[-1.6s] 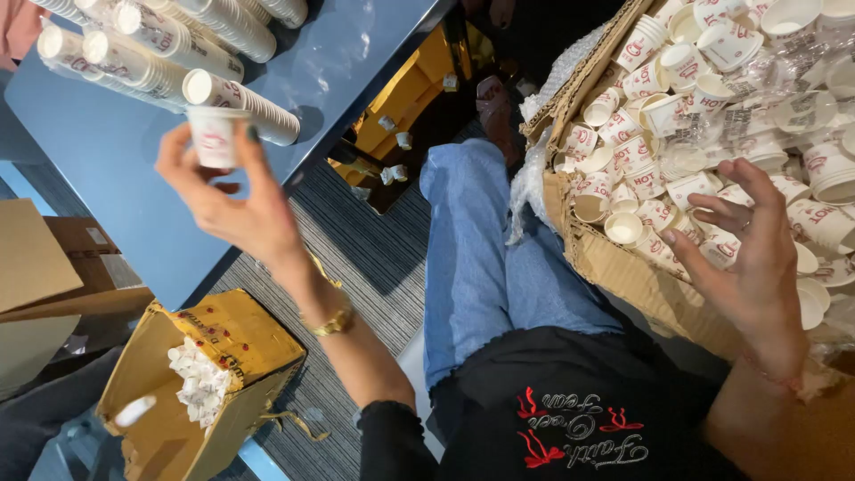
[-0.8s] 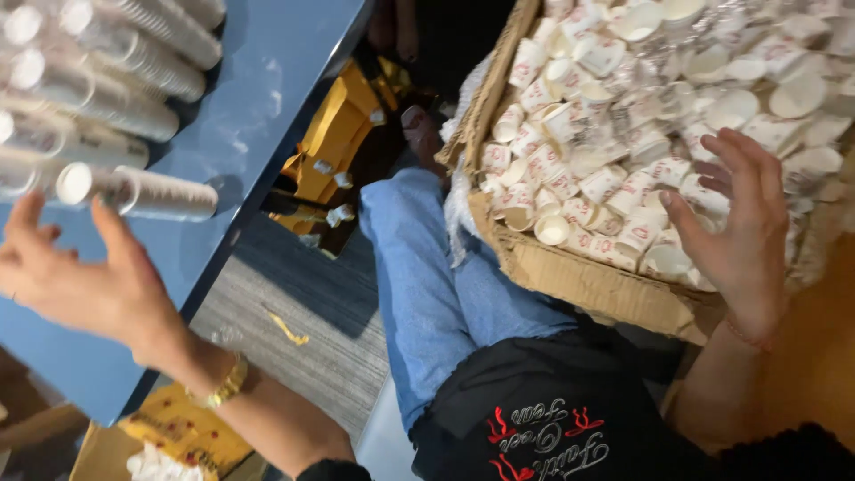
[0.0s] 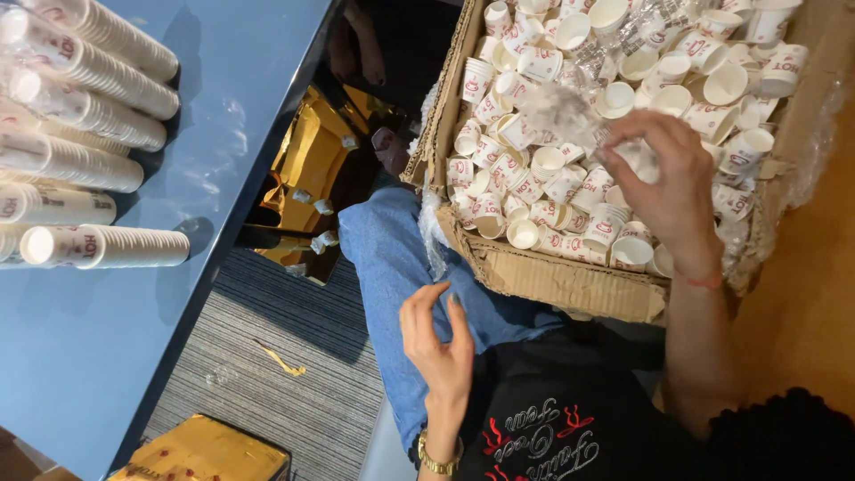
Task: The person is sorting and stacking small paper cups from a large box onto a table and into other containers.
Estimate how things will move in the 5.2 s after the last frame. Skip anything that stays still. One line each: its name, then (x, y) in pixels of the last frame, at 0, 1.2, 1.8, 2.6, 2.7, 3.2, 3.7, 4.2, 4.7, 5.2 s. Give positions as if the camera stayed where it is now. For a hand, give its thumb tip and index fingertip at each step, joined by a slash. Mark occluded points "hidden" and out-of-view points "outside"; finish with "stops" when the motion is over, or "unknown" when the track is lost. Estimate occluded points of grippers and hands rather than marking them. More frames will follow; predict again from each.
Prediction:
tall stack of paper cups: (110, 246) (110, 246) (110, 246) (110, 246) (110, 246) (122, 283) (102, 295) (119, 280) (249, 256) (256, 279)
clear plastic sleeve: (577, 123) (272, 323) (107, 268) (170, 248) (179, 244) (159, 252) (149, 258) (161, 249) (281, 234) (289, 256)
left hand: (450, 299)/(442, 287) (247, 348)/(252, 334) (104, 289)/(89, 271) (150, 262)/(157, 257) (172, 261)/(180, 256) (188, 270)/(185, 270) (143, 279)/(90, 285) (199, 261)/(132, 271) (318, 292)/(303, 278) (335, 313)/(325, 301)
right hand: (600, 155)/(613, 145) (269, 306)/(234, 275) (100, 253)/(60, 237) (175, 235)/(153, 233) (190, 232)/(168, 231) (183, 286)/(127, 249) (195, 278)/(168, 236) (242, 288)/(195, 244) (324, 256)/(312, 212) (326, 265)/(319, 235)

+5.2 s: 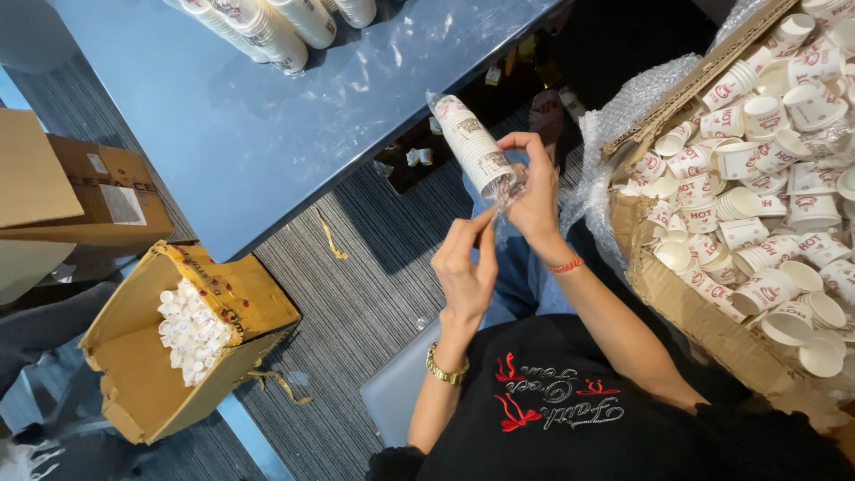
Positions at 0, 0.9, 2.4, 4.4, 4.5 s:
tall stack of paper cups: (474, 147) (488, 222) (467, 217) (221, 52) (221, 52)
clear plastic sleeve: (474, 147) (487, 226) (467, 218) (221, 52) (221, 52)
left hand: (488, 224)/(489, 208) (483, 229)/(484, 212) (481, 245)/(454, 219) (365, 157)/(318, 141) (365, 159)/(316, 142)
right hand: (485, 177)/(505, 145) (502, 247)/(504, 224) (497, 269)/(497, 252) unknown

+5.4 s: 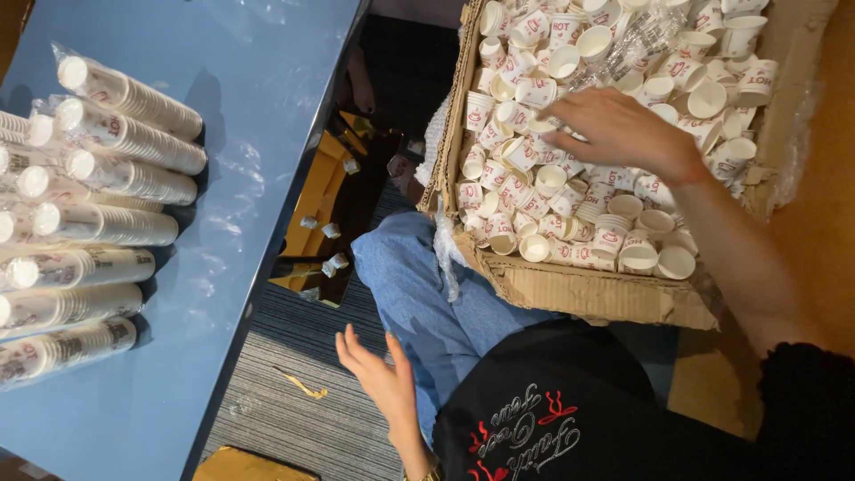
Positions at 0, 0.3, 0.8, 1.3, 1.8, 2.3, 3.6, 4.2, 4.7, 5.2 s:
white paper cup with red print: hidden hidden hidden hidden hidden hidden (578, 177) (570, 187) (536, 228) hidden
left hand: (392, 333)/(350, 323) (387, 340)/(347, 334) (482, 276)/(459, 245) (546, 261)/(524, 217) (537, 244)/(506, 213) (536, 244)/(508, 208) (536, 250)/(513, 213) (536, 248)/(513, 211) (541, 261)/(522, 208) (537, 245)/(503, 208)
right hand: (543, 138)/(543, 116) (488, 102)/(493, 97) (552, 172)/(575, 159) (547, 243)/(535, 227) (545, 217)/(543, 174) (537, 240)/(538, 233) (574, 192)/(590, 160) (563, 203)/(584, 170) (540, 233)/(540, 202) (573, 186)/(584, 154)

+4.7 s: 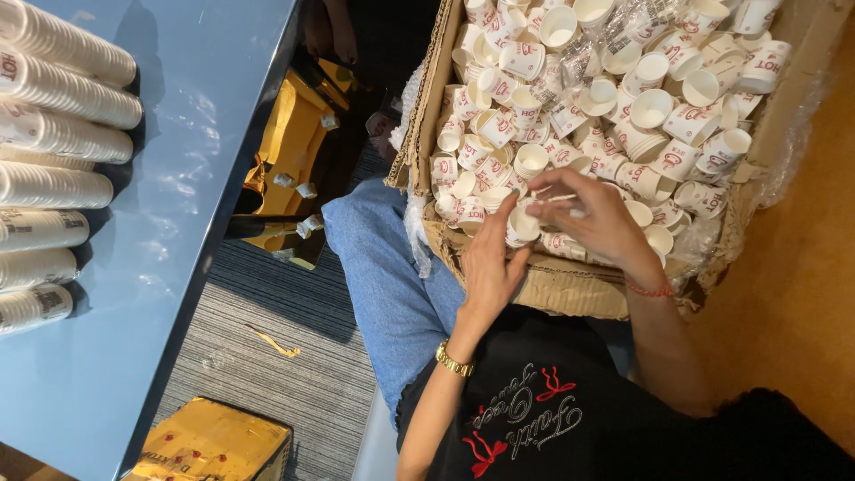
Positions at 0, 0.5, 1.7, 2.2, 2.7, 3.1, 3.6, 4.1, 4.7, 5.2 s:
white paper cup with red print: hidden hidden hidden hidden hidden hidden (579, 115) (575, 154) (577, 158) (531, 229)
left hand: (529, 251)/(513, 194) (526, 235)/(494, 193) (512, 246)/(488, 191) (527, 233)/(502, 195) (532, 243)/(510, 191) (531, 238)/(498, 188) (530, 235)/(512, 200) (532, 236)/(507, 195) (535, 236)/(502, 195) (535, 248)/(518, 199)
right hand: (530, 222)/(532, 189) (567, 174)/(581, 140) (512, 246)/(511, 220) (559, 135)/(582, 97) (521, 219)/(511, 172) (522, 211)/(508, 169) (582, 131)/(586, 98) (579, 165)/(586, 153) (571, 178)/(577, 169) (536, 242)/(534, 233)

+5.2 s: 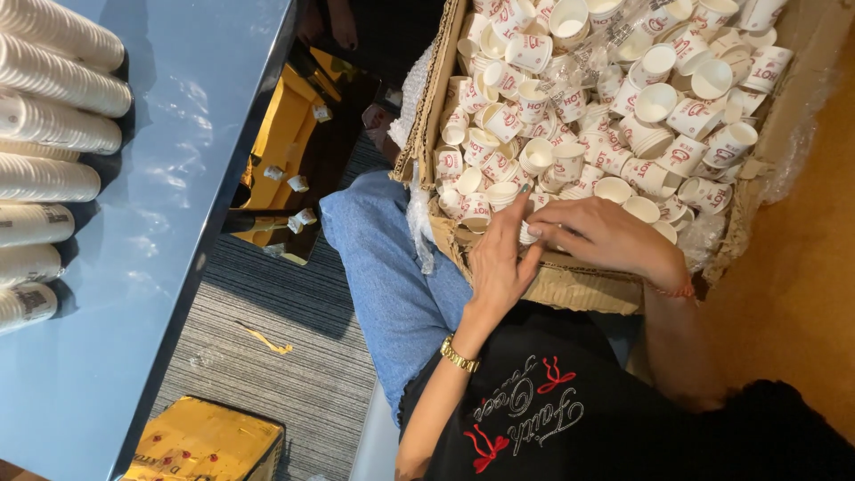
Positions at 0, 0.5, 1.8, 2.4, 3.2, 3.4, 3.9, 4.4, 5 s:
white paper cup with red print: hidden hidden hidden (530, 123) (527, 167) (538, 210) (537, 225) (543, 210) hidden
left hand: (537, 242)/(520, 192) (543, 235)/(508, 188) (542, 234)/(520, 196) (542, 234)/(522, 196) (539, 229)/(501, 187) (542, 238)/(509, 188) (549, 246)/(544, 206) (544, 245)/(521, 195) (543, 239)/(527, 200)
right hand: (538, 236)/(536, 226) (564, 174)/(568, 159) (509, 144)/(507, 98) (513, 158)/(527, 128) (541, 184)/(534, 170) (560, 222)/(541, 208) (576, 227)/(550, 217) (544, 236)/(525, 174) (542, 111)/(530, 85)

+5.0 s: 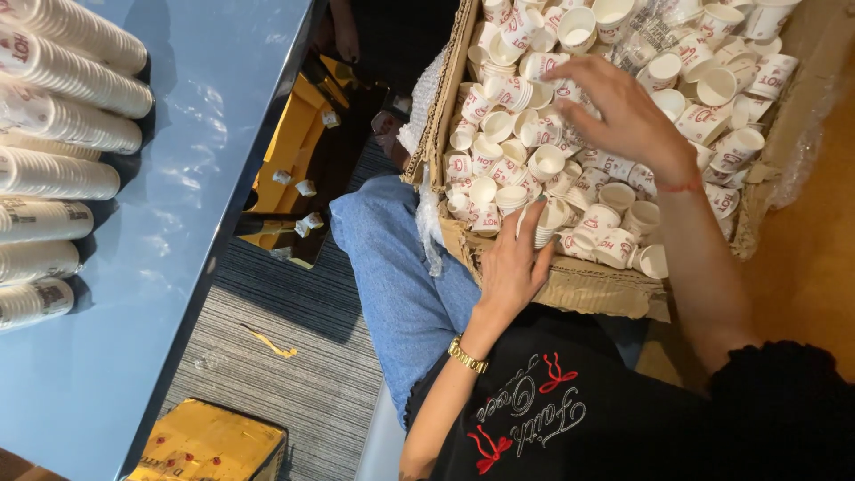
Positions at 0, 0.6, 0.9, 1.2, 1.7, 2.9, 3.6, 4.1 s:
few nested paper cups: hidden hidden (544, 37) (577, 81) (585, 151) hidden hidden hidden
white paper cup with red print: hidden hidden hidden hidden hidden hidden (496, 141) (567, 178)
right hand: (553, 111)/(542, 86) (510, 58)/(525, 25) (551, 46)/(555, 22) (599, 78)/(592, 58) (604, 163)/(598, 138) (510, 148)/(507, 129) (508, 153)/(502, 148) (593, 179)/(591, 154)

